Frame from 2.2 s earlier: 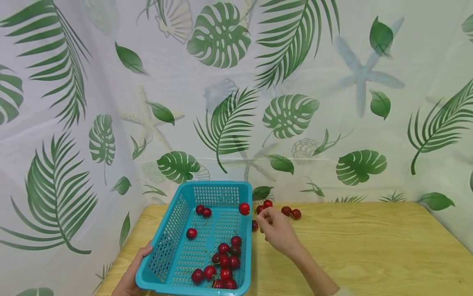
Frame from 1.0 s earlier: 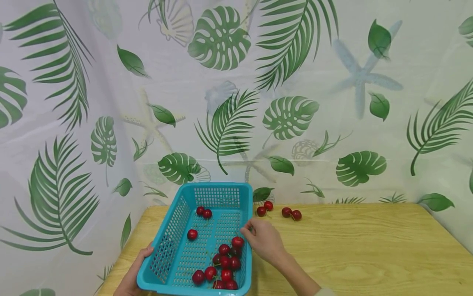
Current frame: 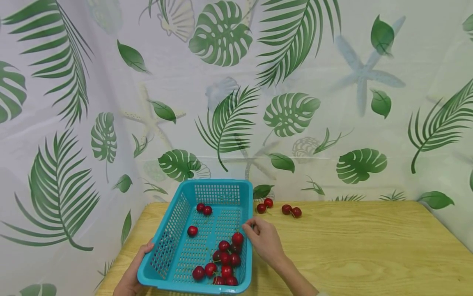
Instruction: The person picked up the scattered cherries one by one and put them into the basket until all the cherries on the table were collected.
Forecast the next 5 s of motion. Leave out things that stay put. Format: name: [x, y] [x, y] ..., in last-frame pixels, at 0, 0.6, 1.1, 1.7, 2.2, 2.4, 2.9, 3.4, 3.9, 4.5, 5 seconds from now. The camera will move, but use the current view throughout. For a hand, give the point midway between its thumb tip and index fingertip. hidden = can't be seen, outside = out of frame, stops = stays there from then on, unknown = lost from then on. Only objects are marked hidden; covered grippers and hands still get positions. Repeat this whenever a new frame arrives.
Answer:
right hand: [250, 219] [251, 219] [261, 213] [299, 205] [301, 213] [297, 216] [296, 215] [296, 207] [300, 206] [299, 208] [290, 200]

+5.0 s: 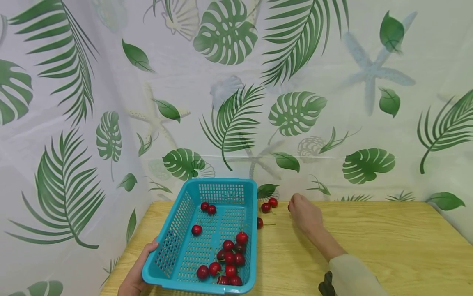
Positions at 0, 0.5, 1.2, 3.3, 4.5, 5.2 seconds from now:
dark red cherry: [290, 207] [254, 203] [226, 229] [206, 231] stops
right hand: [295, 200] [261, 194] [234, 215] [235, 216] [284, 200] [280, 217]

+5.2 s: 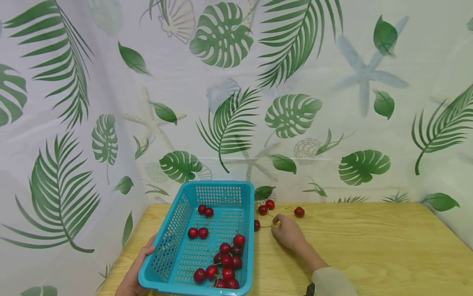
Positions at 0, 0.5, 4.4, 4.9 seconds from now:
red cherry: [256, 224] [257, 222] [218, 283] [217, 284]
right hand: [277, 219] [277, 222] [215, 266] [219, 260]

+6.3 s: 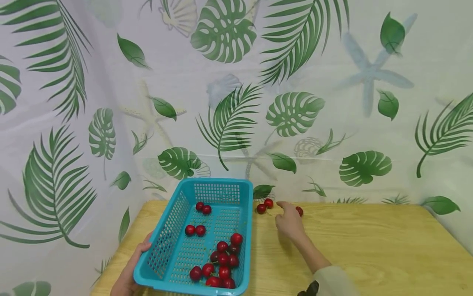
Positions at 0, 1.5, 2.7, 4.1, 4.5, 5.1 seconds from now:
dark red cherry: [299, 211] hidden [234, 212] [236, 214] stops
right hand: [283, 205] [288, 206] [244, 195] [239, 206] stops

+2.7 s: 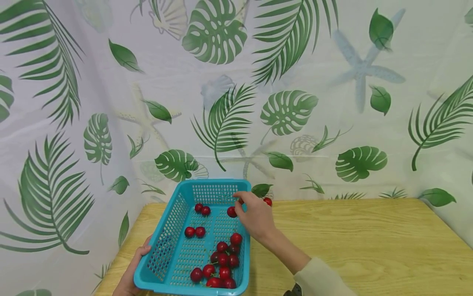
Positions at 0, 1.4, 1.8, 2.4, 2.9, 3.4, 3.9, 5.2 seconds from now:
right hand: [242, 195] [238, 206] [238, 206] [238, 206] [251, 197] [270, 205] [270, 211] [274, 216]

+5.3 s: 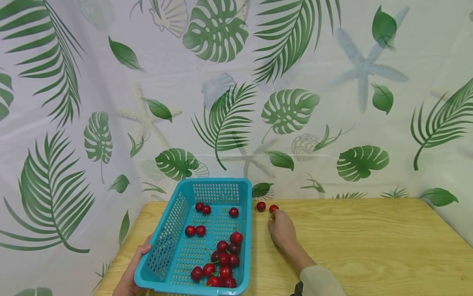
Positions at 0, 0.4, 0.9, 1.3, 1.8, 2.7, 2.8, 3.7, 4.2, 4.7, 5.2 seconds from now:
red cherry: [274, 210] [273, 209] [267, 205] [262, 199] [248, 194] [234, 210] stops
dark red cherry: [261, 206] [261, 206] [261, 206] [261, 206] [261, 206] [261, 206] [261, 206] [260, 207] [267, 216] [274, 227] [279, 232]
right hand: [275, 215] [276, 214] [275, 208] [273, 203] [261, 199] [258, 207] [260, 207] [264, 203] [266, 208] [277, 214] [286, 222]

